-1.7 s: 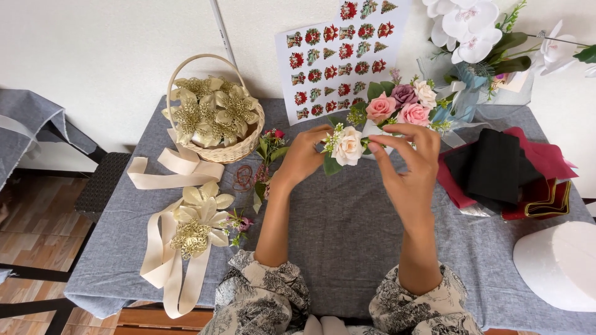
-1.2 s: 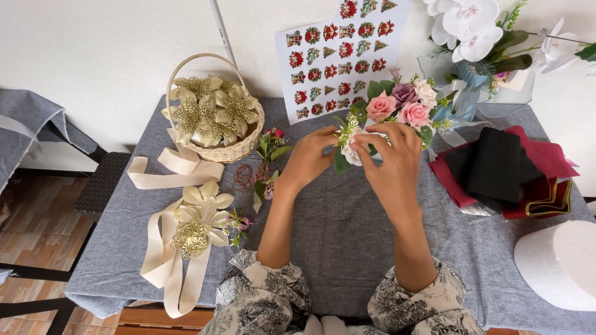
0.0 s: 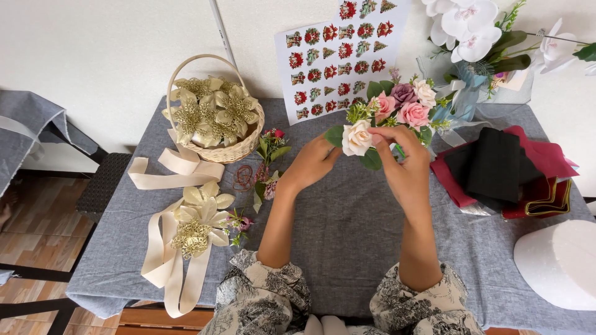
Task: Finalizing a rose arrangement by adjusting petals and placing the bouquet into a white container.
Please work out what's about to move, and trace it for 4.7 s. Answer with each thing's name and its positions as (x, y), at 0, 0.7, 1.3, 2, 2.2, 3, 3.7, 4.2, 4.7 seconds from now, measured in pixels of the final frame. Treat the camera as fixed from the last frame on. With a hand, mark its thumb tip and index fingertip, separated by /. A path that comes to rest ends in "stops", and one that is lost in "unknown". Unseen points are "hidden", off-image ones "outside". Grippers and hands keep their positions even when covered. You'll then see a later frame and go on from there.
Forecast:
cream rose stem with leaves: (357, 139) (341, 149) (339, 159) (332, 143) (332, 143) (335, 143) (336, 144) stops
left hand: (342, 146)/(355, 130) (333, 146)/(346, 130) (341, 152)/(351, 141) (327, 139)/(338, 123) (330, 142)/(342, 126) (326, 141)/(341, 127) (328, 139)/(345, 126) (337, 139)/(350, 124) (337, 140)/(349, 131)
right hand: (374, 134)/(368, 131) (366, 144)/(355, 138) (356, 155)/(351, 151) (363, 151)/(357, 143) (353, 152)/(347, 141) (356, 145)/(354, 142) (354, 148)/(358, 147) stops

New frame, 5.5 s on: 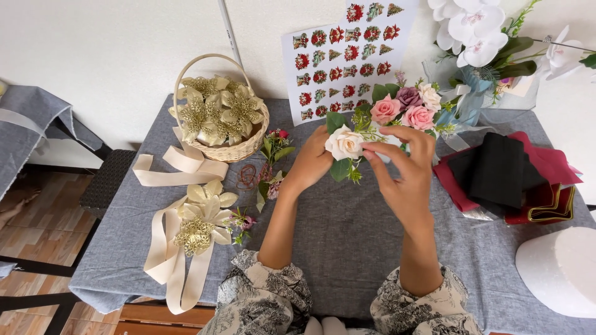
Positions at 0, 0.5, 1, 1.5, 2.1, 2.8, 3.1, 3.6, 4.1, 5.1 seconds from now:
cream rose stem with leaves: (344, 143) (346, 146) (335, 129) (338, 129) (341, 144) (341, 148) (341, 145) (341, 135) (344, 132) (347, 130)
left hand: (339, 139)/(352, 120) (332, 144)/(348, 152) (328, 130)/(332, 109) (341, 137)/(345, 109) (343, 146)/(346, 117) (345, 144)/(342, 116) (348, 141)/(342, 114) (343, 139)/(334, 115) (343, 132)/(342, 129) (340, 132)/(340, 132)
right hand: (367, 148)/(363, 142) (346, 148)/(345, 145) (376, 136)/(367, 122) (370, 139)/(359, 119) (369, 135)/(363, 133) (357, 147)/(358, 138) (363, 143)/(358, 138) (399, 141)/(398, 132) (367, 138)/(365, 136) (370, 140)/(367, 133)

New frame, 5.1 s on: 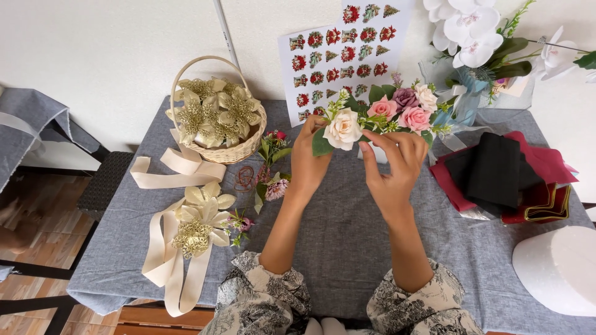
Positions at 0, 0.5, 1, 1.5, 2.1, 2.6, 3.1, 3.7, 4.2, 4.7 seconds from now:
cream rose stem with leaves: (343, 129) (346, 128) (340, 121) (347, 123) (349, 122) (352, 123) (349, 123) (355, 128) (347, 122) (357, 126)
left hand: (336, 131)/(336, 132) (339, 132)/(341, 132) (337, 129)/(340, 127) (343, 132)/(348, 127) (347, 132)/(351, 135) (351, 137)/(354, 133) (349, 137)/(352, 131) (344, 139)/(348, 129) (343, 137)/(341, 126) (341, 135)/(342, 132)
right hand: (365, 139)/(363, 133) (365, 135)/(363, 134) (366, 134)/(364, 132) (363, 137)/(358, 139) (355, 140)/(356, 135) (364, 139)/(369, 135) (361, 140)/(365, 137) (361, 144)/(363, 139) (354, 146)/(355, 140) (359, 147)/(362, 151)

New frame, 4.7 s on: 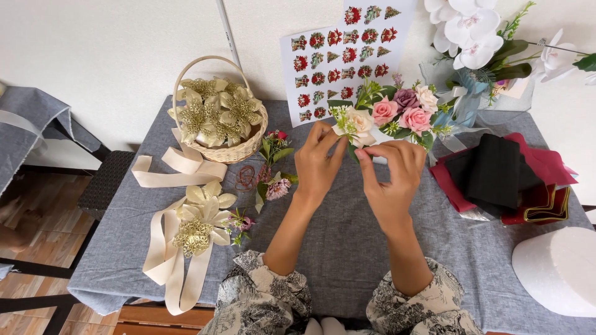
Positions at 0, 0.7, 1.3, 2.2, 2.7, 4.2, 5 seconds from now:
cream rose stem with leaves: (359, 127) (351, 122) (364, 128) (346, 146) (355, 137) stops
right hand: (360, 147)/(363, 151) (352, 146)/(355, 153) (375, 142)/(371, 141) (386, 142)/(381, 140) (361, 153)/(353, 149) (350, 152)/(350, 151) (351, 159)/(339, 158)

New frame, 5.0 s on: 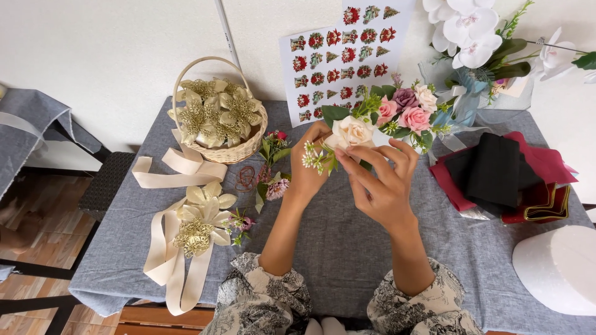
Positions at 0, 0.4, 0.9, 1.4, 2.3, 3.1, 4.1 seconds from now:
cream rose stem with leaves: (352, 135) (356, 139) (355, 148) (360, 148) (351, 149) (344, 145) (355, 140)
right hand: (350, 160)/(338, 158) (358, 158)/(349, 154) (360, 161)/(358, 161) (361, 152)/(356, 155) (388, 153)/(382, 150) (347, 164)/(347, 162) (357, 150)/(351, 153)

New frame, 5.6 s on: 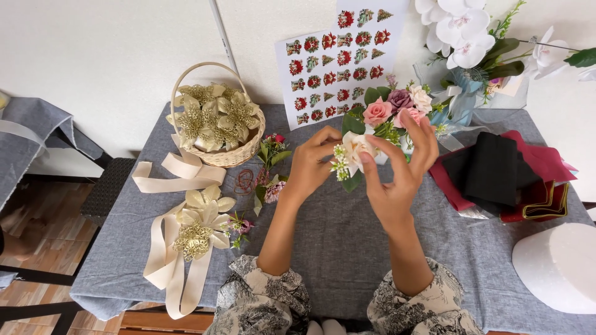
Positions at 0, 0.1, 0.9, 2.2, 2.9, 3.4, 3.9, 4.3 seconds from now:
cream rose stem with leaves: (357, 149) (353, 150) (318, 126) (470, 80) (477, 82) (448, 82) (473, 101) (436, 98)
white pot of pink and purple roses: (394, 114) (394, 114) (394, 114) (391, 116) (356, 171) (362, 151) (363, 168) (364, 166)
left hand: (344, 148)/(354, 146) (346, 147)/(353, 148) (340, 138)/(338, 136) (393, 152)/(356, 127) (376, 154)/(343, 133) (320, 163)/(288, 143) (302, 175)/(272, 156) (295, 174)/(265, 155)
right hand: (363, 149)/(367, 139) (390, 145)/(396, 135) (343, 163)/(338, 150) (443, 119)/(442, 118) (423, 121)/(425, 121) (411, 118)/(414, 120) (412, 118)/(415, 122) (393, 126)/(398, 130)

